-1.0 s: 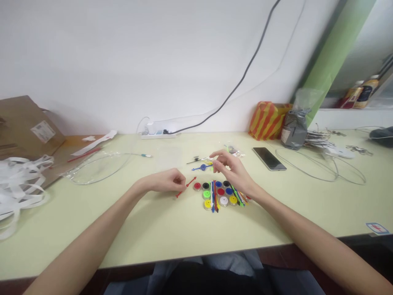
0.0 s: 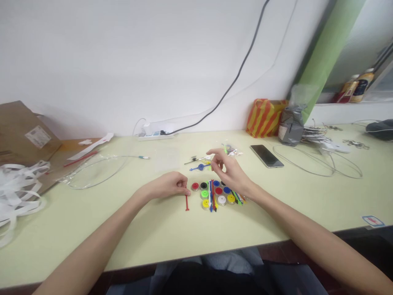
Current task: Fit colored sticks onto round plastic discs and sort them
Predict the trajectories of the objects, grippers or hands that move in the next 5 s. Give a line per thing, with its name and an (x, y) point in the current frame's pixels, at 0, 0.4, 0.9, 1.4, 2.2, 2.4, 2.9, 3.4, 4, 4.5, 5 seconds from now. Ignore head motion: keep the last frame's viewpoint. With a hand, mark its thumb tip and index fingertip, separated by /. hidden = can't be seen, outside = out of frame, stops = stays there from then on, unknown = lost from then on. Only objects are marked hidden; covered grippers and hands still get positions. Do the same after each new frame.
blue plastic arrow stick with round hub: (201, 167) (201, 167) (201, 167) (201, 167) (202, 166) (200, 167) (192, 170) (187, 168) (200, 174) (201, 173) (201, 179)
left hand: (193, 194)/(181, 193) (195, 196)/(179, 192) (197, 197)/(179, 192) (191, 171)/(186, 179) (200, 178)/(207, 169) (198, 177)/(205, 170) (189, 170)/(193, 170) (184, 167)/(190, 167) (200, 171)/(197, 169) (204, 178)/(207, 172) (199, 183)/(203, 184)
right hand: (214, 165)/(207, 155) (215, 166)/(207, 157) (214, 167)/(206, 158) (214, 165)/(206, 164) (214, 165)/(206, 164) (214, 166)/(206, 164) (214, 166)/(206, 165) (214, 167)/(206, 166) (202, 177)/(199, 174) (206, 174)/(201, 175) (206, 177)/(204, 180)

